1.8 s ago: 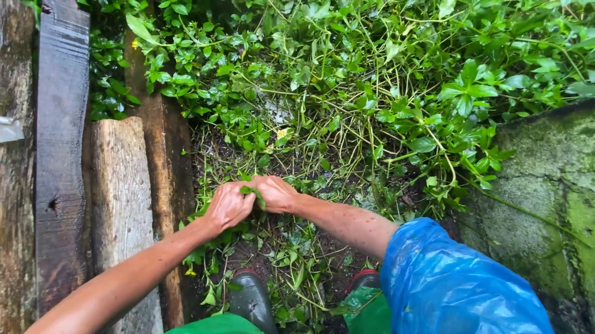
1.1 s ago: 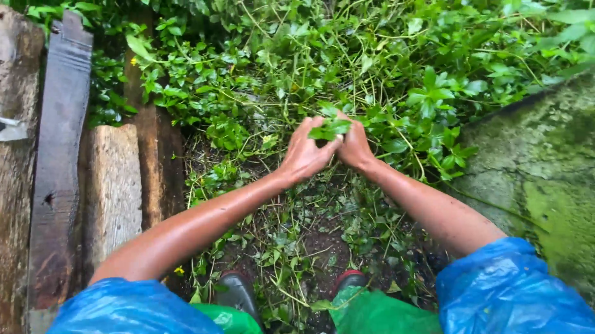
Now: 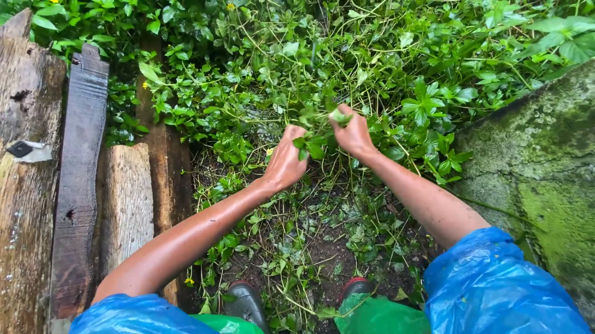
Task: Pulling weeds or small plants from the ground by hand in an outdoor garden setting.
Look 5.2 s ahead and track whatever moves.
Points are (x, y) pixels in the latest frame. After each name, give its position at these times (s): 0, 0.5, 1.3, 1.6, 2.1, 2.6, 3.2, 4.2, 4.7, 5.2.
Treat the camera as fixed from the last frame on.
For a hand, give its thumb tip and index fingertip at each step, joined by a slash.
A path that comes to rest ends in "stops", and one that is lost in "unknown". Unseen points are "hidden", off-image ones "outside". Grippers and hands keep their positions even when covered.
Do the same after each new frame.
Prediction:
bunch of leafy green weeds: (314, 135) (304, 126) (320, 131) (314, 129) (285, 116) (266, 106) (285, 131) (288, 122) (281, 113) (289, 127)
left hand: (300, 155)/(312, 140) (297, 143)/(305, 124) (313, 163)/(316, 154) (295, 148)/(298, 142) (281, 117)/(290, 126) (259, 113)/(267, 121) (281, 151)/(290, 127) (283, 140)/(296, 126) (269, 125)/(278, 105) (278, 150)/(284, 128)
right hand: (330, 121)/(330, 118) (316, 110)/(311, 116) (335, 101)/(340, 112) (349, 120)/(355, 102) (279, 160)/(276, 144) (295, 126)/(290, 132) (290, 125)/(280, 127) (289, 146)/(280, 138) (295, 126)/(289, 119) (304, 127)/(296, 118)

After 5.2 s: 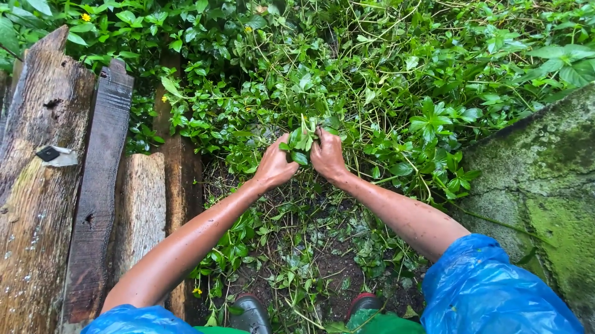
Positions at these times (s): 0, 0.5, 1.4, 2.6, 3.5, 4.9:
bunch of leafy green weeds: (302, 141) (331, 153) (293, 123) (302, 138) (291, 130) (285, 127)
left hand: (291, 163)/(297, 142) (311, 183)/(322, 163) (283, 142)/(281, 133) (293, 156)/(293, 145) (300, 144)/(290, 151) (283, 141)/(282, 144)
right hand: (316, 142)/(308, 133) (353, 106)/(347, 107) (326, 144)/(325, 141) (327, 170)/(329, 167) (318, 188)/(320, 188) (333, 197)/(326, 199)

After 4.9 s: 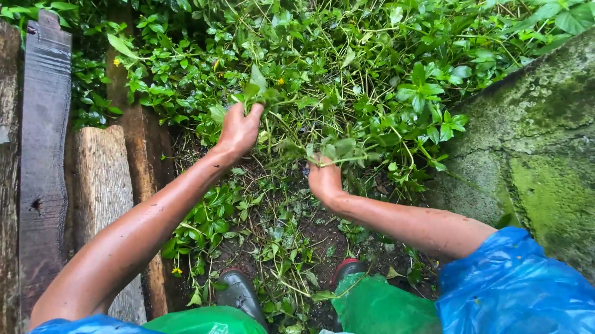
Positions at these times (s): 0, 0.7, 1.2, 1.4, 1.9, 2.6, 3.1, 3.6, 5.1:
bunch of leafy green weeds: (258, 93) (221, 85) (280, 108) (277, 106) (262, 94) (269, 96) (261, 94) (285, 85) (322, 64)
left hand: (258, 109)/(256, 113) (220, 93)/(222, 101) (274, 126)/(274, 128) (272, 121)/(270, 122) (257, 103)/(257, 109) (260, 106)/(259, 110) (263, 100)/(260, 107) (283, 110)/(280, 101) (249, 151)/(236, 137)
right hand: (314, 169)/(307, 171) (286, 139)/(302, 111) (300, 123)/(303, 106) (300, 124)/(301, 125) (291, 118)/(289, 119) (287, 117)/(289, 98) (281, 125)/(283, 128) (317, 92)/(310, 101) (347, 55)/(344, 64)

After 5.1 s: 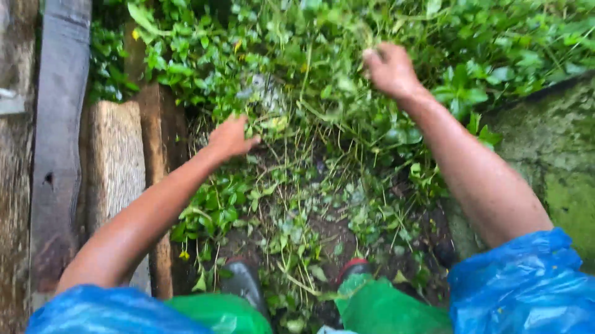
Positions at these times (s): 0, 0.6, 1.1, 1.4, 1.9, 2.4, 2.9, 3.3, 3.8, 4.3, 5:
small green leafy sprig: (229, 190) (230, 190) (252, 161) (258, 139) (310, 96) (286, 143) (348, 106) (345, 110) (330, 104) (330, 101) (353, 77)
left hand: (263, 141)/(251, 125) (221, 163)/(222, 165) (234, 159)/(234, 154) (251, 140)/(253, 155) (285, 135)/(287, 124) (300, 168)/(294, 165) (314, 116)/(312, 100) (335, 115)/(330, 105) (322, 105)/(321, 98) (319, 109)/(314, 105) (344, 83)/(334, 87)
right hand: (376, 48)/(372, 57) (366, 81)/(364, 78) (222, 196)/(246, 174) (260, 151)/(258, 154) (305, 111)/(300, 117) (308, 166)/(300, 170) (339, 117)/(335, 124) (335, 130)/(334, 118) (325, 119)/(327, 116) (324, 119)/(327, 121) (359, 74)/(353, 90)

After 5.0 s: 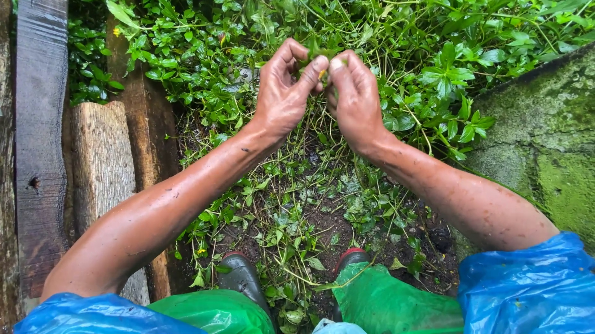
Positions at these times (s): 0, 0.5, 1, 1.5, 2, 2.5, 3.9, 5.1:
small green leafy sprig: (322, 58) (308, 103) (305, 102) (307, 95) (308, 91) (309, 86) (286, 100) (269, 88)
left hand: (325, 67)/(315, 73) (305, 112)/(306, 104) (311, 110)/(308, 105) (310, 95)/(300, 90) (311, 100)/(304, 95) (308, 92)/(303, 93) (297, 103)/(290, 102) (278, 89)/(271, 90)
right hand: (341, 58)/(336, 75) (325, 114)/(318, 107) (313, 113)/(301, 98) (311, 107)/(304, 76) (314, 102)/(311, 98) (315, 90)/(309, 96) (347, 39)/(345, 51) unknown

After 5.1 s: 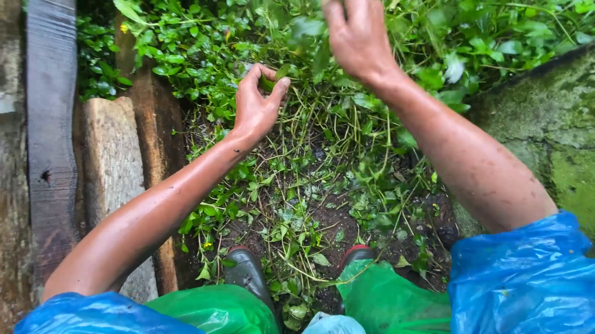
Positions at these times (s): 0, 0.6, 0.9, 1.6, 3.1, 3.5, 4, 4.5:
long leafy weed vine: hidden (299, 95) (300, 91) (343, 82) (318, 90) (305, 97) (305, 99) (358, 64)
left hand: (283, 80)/(276, 82) (275, 103)/(275, 93) (279, 109)/(275, 88) (280, 113)/(280, 110) (289, 77)/(284, 64) (289, 82)/(284, 67) (291, 98)/(291, 89) (301, 115)/(296, 112)

